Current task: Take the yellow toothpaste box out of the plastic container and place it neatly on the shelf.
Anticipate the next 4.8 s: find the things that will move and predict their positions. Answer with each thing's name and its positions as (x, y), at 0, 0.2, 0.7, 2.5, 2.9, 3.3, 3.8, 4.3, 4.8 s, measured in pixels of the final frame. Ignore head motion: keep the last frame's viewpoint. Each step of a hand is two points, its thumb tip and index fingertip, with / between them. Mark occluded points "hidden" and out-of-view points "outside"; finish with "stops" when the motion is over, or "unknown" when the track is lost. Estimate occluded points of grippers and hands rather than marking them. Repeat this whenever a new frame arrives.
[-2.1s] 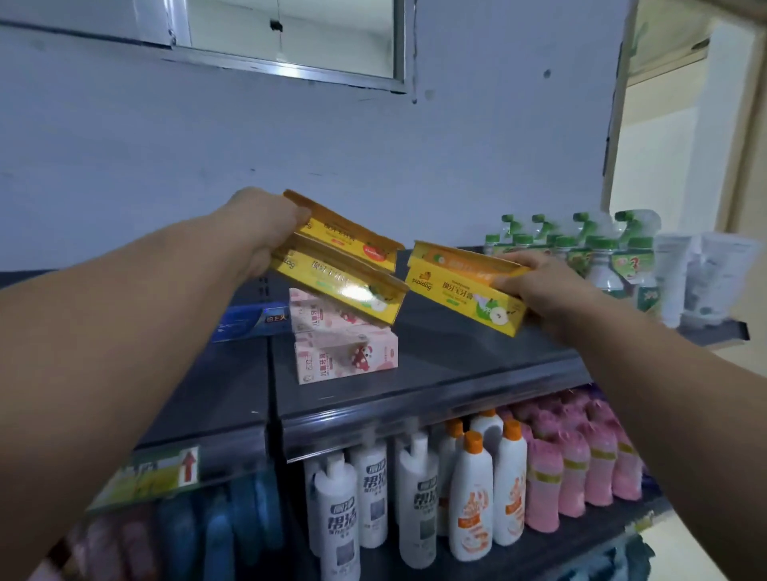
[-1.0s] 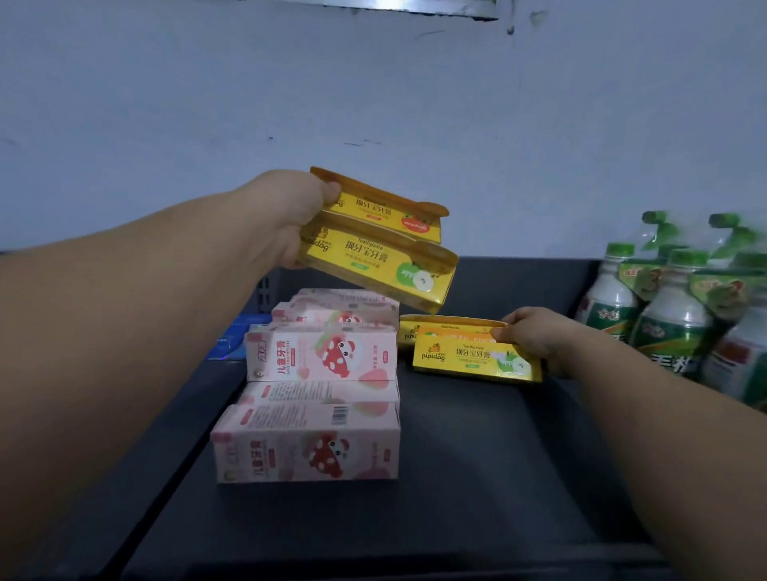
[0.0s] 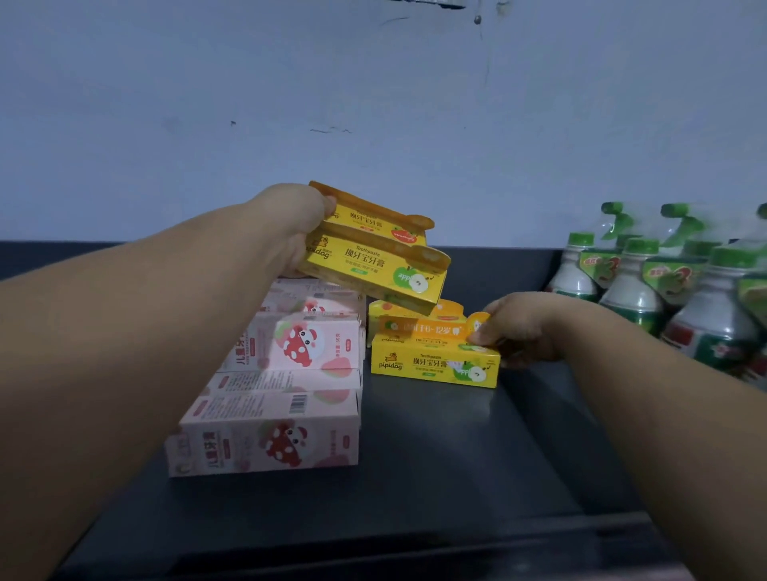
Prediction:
yellow strawberry toothpaste box: (373, 217) (372, 217) (362, 208) (459, 329) (422, 336) (423, 339) (423, 339) (483, 350) (504, 355)
yellow green-apple toothpaste box: (375, 266) (372, 266) (368, 253) (469, 387) (469, 387) (469, 387) (465, 388) (430, 364) (431, 366)
yellow green-apple toothpaste box: (435, 353) (427, 321) (424, 297) (447, 293) (447, 293) (447, 293) (463, 309) (450, 309) (450, 309)
pale yellow strawberry toothpaste box: (407, 314) (407, 314) (407, 314) (407, 314) (407, 314) (407, 314) (407, 314) (407, 314) (425, 300)
left hand: (335, 204)/(334, 213) (336, 206)/(333, 215) (327, 197)/(326, 208) (428, 301)/(415, 309) (431, 303)/(417, 288) (434, 308)/(425, 302) (445, 348)/(444, 340) (385, 336)/(383, 333) (401, 302)/(403, 297)
right hand: (470, 346)/(469, 340) (470, 302)/(466, 304) (462, 276)/(458, 278) (490, 331)/(496, 344) (490, 342)/(472, 338) (457, 297)/(466, 298) (461, 303)/(470, 310) (503, 300)/(514, 312) (499, 281)/(495, 285)

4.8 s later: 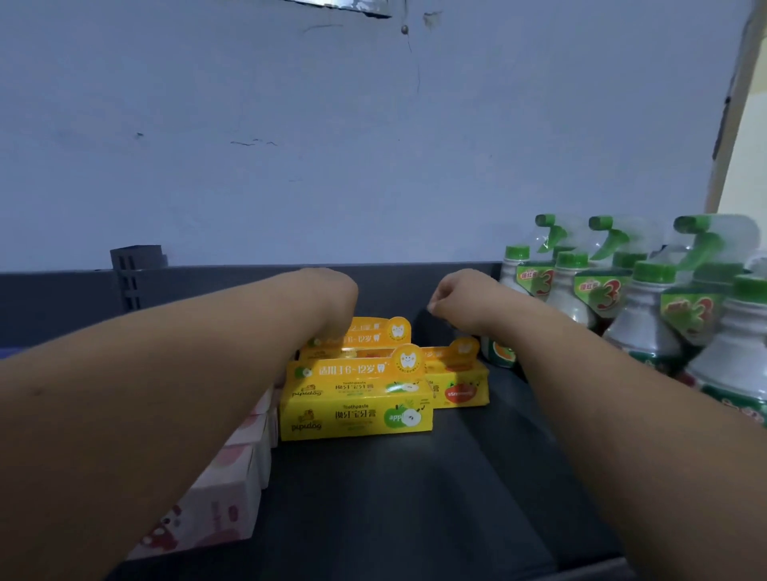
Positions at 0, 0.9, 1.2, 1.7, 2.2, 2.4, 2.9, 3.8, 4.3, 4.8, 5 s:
yellow strawberry toothpaste box: (437, 381) (437, 381) (437, 381) (437, 381) (437, 381) (437, 381) (481, 381) (506, 398) stops
yellow green-apple toothpaste box: (356, 400) (356, 400) (356, 400) (356, 400) (356, 400) (356, 400) (362, 395) (345, 386) (334, 393) stops
yellow green-apple toothpaste box: (360, 337) (360, 337) (360, 337) (360, 337) (360, 337) (360, 337) (373, 347) (368, 342) (347, 335) stops
pale yellow strawberry toothpaste box: (342, 350) (371, 314) (399, 298) (417, 298) (403, 283) (399, 309) (432, 303) (465, 305) (403, 331) (358, 335) (420, 360)
left hand: (327, 329)/(332, 322) (325, 331)/(331, 328) (330, 329)/(332, 322) (359, 377)/(355, 367) (353, 366)/(353, 363) (364, 370)/(361, 365) (377, 367)/(375, 356) (336, 343)/(339, 344) (304, 280)/(315, 287) (335, 300)/(342, 302) (357, 301)/(359, 312)
right hand: (433, 301)/(432, 304) (401, 297)/(398, 296) (425, 270)/(427, 273) (448, 272)/(451, 279) (439, 272)/(443, 281) (430, 293)/(432, 299) (468, 282)/(474, 290) (512, 295)/(511, 305) (442, 309)/(443, 324) (401, 307)/(402, 318) (461, 331)/(462, 340)

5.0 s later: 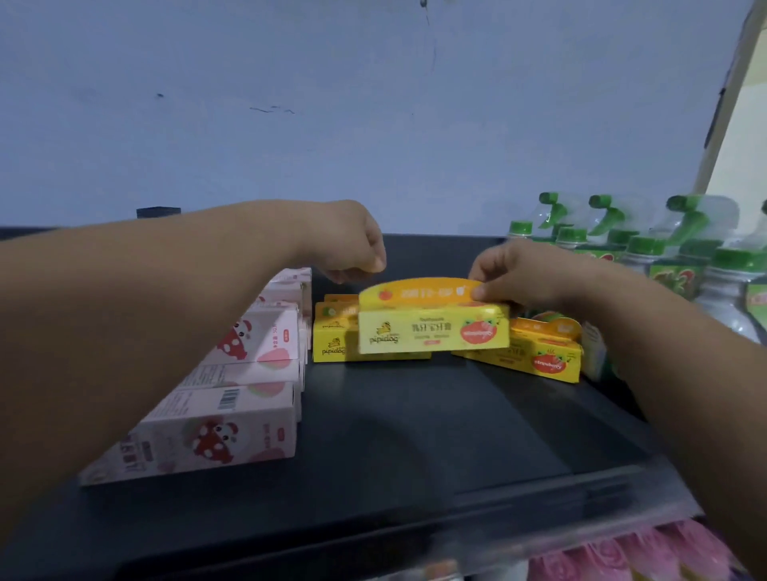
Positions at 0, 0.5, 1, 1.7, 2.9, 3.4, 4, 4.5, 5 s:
pale yellow strawberry toothpaste box: (434, 319) (494, 365) stops
left hand: (377, 264)/(379, 273) (346, 288)/(337, 282) (337, 260)/(336, 260) (362, 268)/(361, 266) outside outside outside outside outside
right hand: (471, 293)/(472, 301) (444, 296)/(455, 292) (395, 344)/(391, 281) (399, 297)/(416, 241) outside outside outside unknown

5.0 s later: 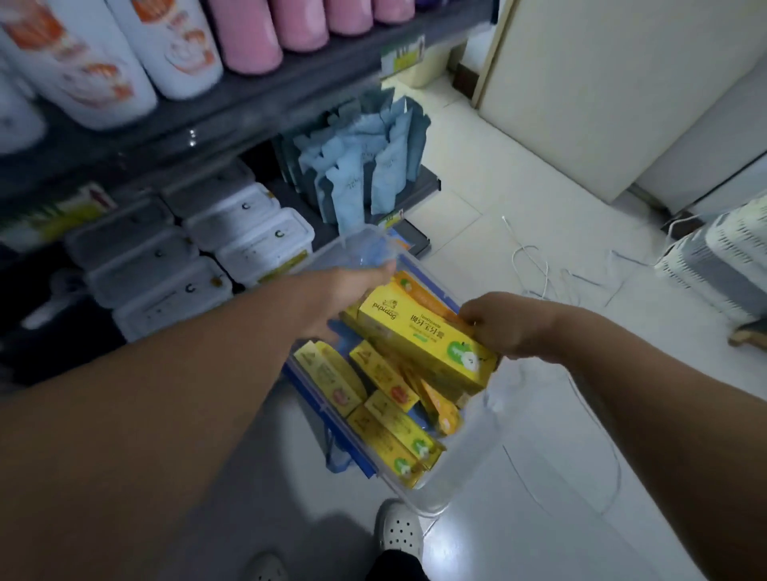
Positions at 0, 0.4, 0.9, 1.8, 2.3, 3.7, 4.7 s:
yellow green-apple toothpaste box: (401, 353) (401, 181) hidden hidden hidden hidden hidden
yellow green-apple toothpaste box: (425, 334) (419, 117) hidden hidden hidden hidden hidden
yellow green-apple toothpaste box: (425, 363) (410, 165) hidden hidden hidden hidden hidden
left hand: (405, 263)/(375, 284) outside/(383, 74) unknown
right hand: (477, 327)/(463, 343) (514, 131)/(464, 160) unknown

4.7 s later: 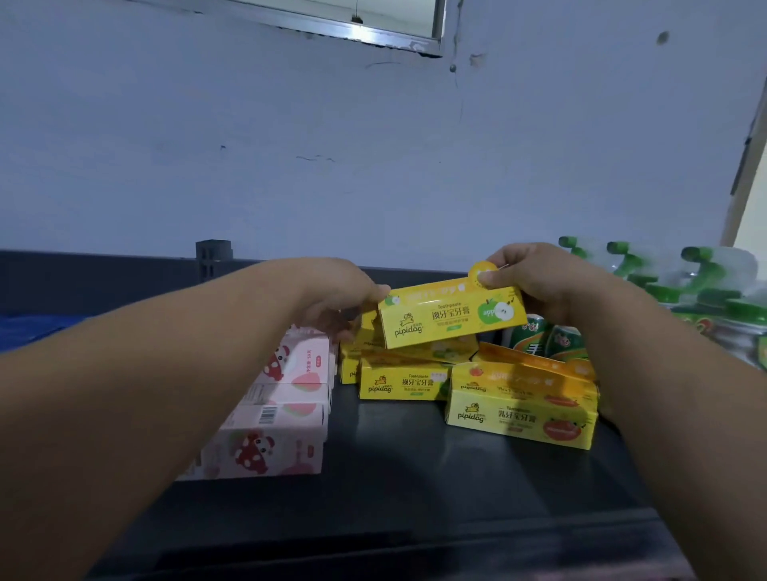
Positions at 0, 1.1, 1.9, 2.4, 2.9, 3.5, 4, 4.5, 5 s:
pale yellow strawberry toothpaste box: (521, 405) (521, 405) (521, 405) (521, 405) (521, 405) (521, 405) (521, 405) (574, 410) (535, 394)
yellow green-apple toothpaste box: (407, 377) (407, 377) (407, 377) (407, 377) (386, 350) (395, 361) (395, 361) hidden hidden
yellow green-apple toothpaste box: (453, 309) (397, 376) (398, 397) (440, 394) (401, 388) (406, 387) (406, 387) (406, 387) hidden
yellow green-apple toothpaste box: (413, 339) (352, 268) (394, 251) (402, 265) (402, 274) (418, 313) (401, 403) (405, 414) (405, 414)
left hand: (391, 292)/(386, 318) (331, 226)/(315, 233) (359, 214)/(348, 225) (366, 234)/(357, 247) (368, 245)/(359, 256) (370, 295)/(367, 310) (353, 365)/(353, 360) (402, 318)/(405, 326) (491, 323)/(499, 318)
right hand: (480, 281)/(481, 280) (452, 350)/(455, 344) (435, 366)/(438, 339) (447, 369)/(453, 361) (411, 359)/(424, 351) (462, 334)/(462, 319) (447, 424)/(462, 406) (576, 367)/(557, 368) (543, 361)/(523, 356)

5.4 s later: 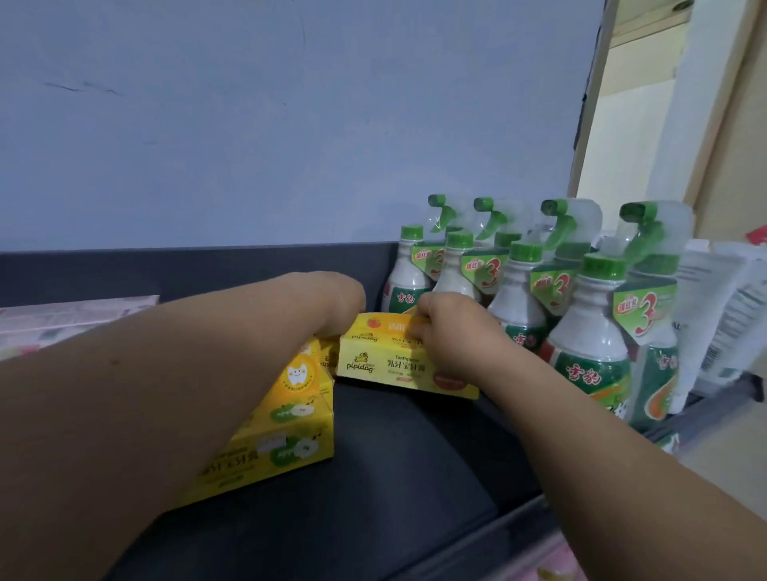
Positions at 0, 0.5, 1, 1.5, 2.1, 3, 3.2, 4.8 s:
yellow strawberry toothpaste box: (342, 350) (349, 335) (399, 322) (417, 323) (358, 321) (350, 313) (331, 328) (340, 328)
pale yellow strawberry toothpaste box: (407, 358) (406, 353) (456, 345) (477, 343) (424, 345) (389, 337) (389, 322) (356, 357)
left hand: (346, 321)/(347, 329) (378, 296)/(384, 306) (439, 299)/(431, 302) (425, 316)/(427, 324) (344, 305)/(344, 309) (314, 292)/(315, 305) (321, 294)/(320, 303) (312, 293)/(330, 300)
right hand: (415, 321)/(417, 328) (410, 331)/(410, 341) (460, 325)/(443, 323) (467, 321)/(450, 318) (433, 321)/(421, 328) (422, 316)/(415, 311) (421, 305)/(420, 306) (419, 322)/(419, 295)

